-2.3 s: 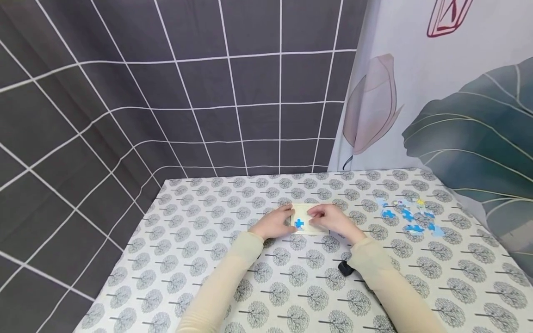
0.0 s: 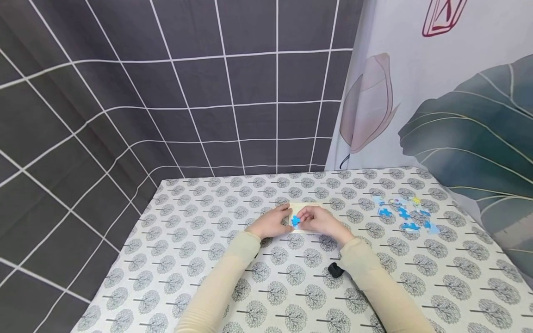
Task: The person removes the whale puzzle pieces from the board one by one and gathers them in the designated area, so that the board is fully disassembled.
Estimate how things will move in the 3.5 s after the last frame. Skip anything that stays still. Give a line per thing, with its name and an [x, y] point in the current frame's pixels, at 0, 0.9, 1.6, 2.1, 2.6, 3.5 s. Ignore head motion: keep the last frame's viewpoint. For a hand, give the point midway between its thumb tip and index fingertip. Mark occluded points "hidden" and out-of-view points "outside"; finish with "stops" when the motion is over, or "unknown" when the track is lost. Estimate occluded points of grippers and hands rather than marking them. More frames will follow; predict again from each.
blue whale puzzle piece: [296, 221] [309, 214] [355, 211] [380, 218] [389, 223] [390, 224]
right hand: [302, 224] [315, 210] [362, 208] [387, 215] [397, 222] [398, 222]

